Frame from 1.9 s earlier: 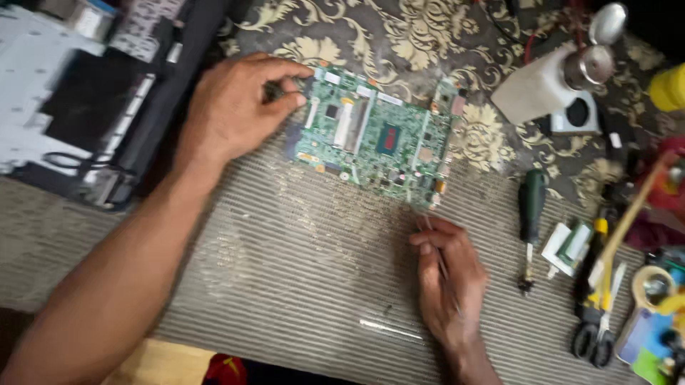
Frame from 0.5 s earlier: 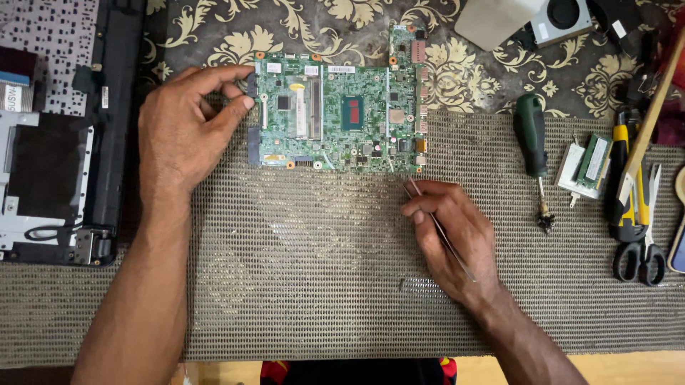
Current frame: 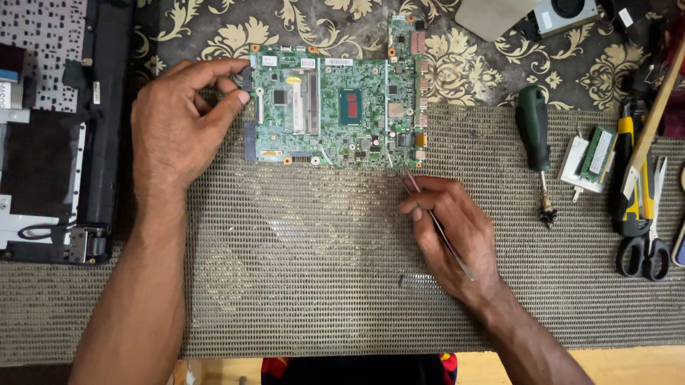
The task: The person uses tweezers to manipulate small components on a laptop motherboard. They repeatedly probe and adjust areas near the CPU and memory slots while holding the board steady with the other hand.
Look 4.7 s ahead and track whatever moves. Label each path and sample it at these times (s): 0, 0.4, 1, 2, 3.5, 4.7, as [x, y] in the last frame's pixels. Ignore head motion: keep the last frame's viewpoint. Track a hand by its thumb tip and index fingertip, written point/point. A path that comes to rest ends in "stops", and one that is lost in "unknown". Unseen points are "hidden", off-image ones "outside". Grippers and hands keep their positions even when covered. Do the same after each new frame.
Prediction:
metal tweezers: [439, 228] [442, 230] [436, 229] [551, 237] [593, 174] [478, 170]
right hand: [420, 211]/[405, 208] [423, 212]/[410, 211] [417, 212]/[403, 209] [517, 186]/[482, 177] [508, 179]/[508, 175] [423, 173]/[416, 159]

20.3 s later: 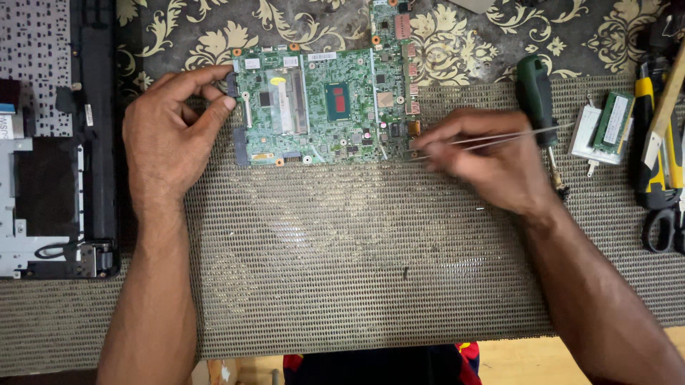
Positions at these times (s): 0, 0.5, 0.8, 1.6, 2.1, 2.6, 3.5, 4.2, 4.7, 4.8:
metal tweezers: [484, 140] [428, 187] [417, 192] [530, 171] [508, 195] stops
long wooden-handled brush: [666, 108] [666, 108] [666, 108] [666, 108] outside [680, 161] hidden [560, 60] [611, 73] [667, 42]
right hand: [429, 151]/[420, 147] [390, 170]/[394, 160] [385, 163]/[399, 164] [497, 191]/[514, 164] [645, 115]/[680, 88] [676, 128]/[631, 163] [453, 125]/[391, 160] [401, 144]/[400, 147] [472, 104]/[459, 101] [500, 74]/[501, 67]

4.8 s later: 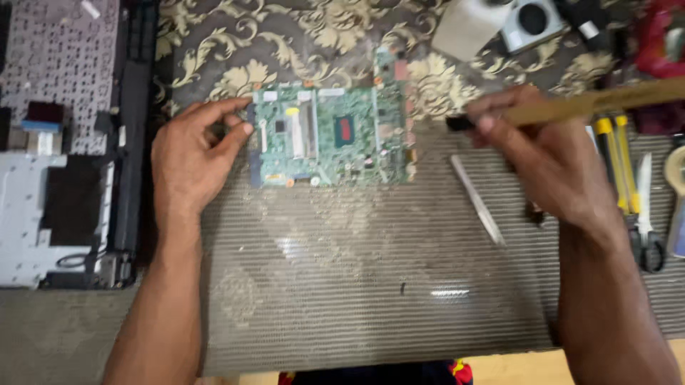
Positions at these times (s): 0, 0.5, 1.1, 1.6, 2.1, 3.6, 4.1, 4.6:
long wooden-handled brush: [583, 105] outside [624, 14] [515, 85] [504, 101] [546, 150] [524, 161] [520, 187]
right hand: [480, 117]/[481, 111] outside [499, 52]/[505, 65] [401, 167]/[394, 158] [414, 164]/[409, 168] [430, 158]/[426, 142] [382, 177]/[385, 175] [375, 166]/[381, 169]

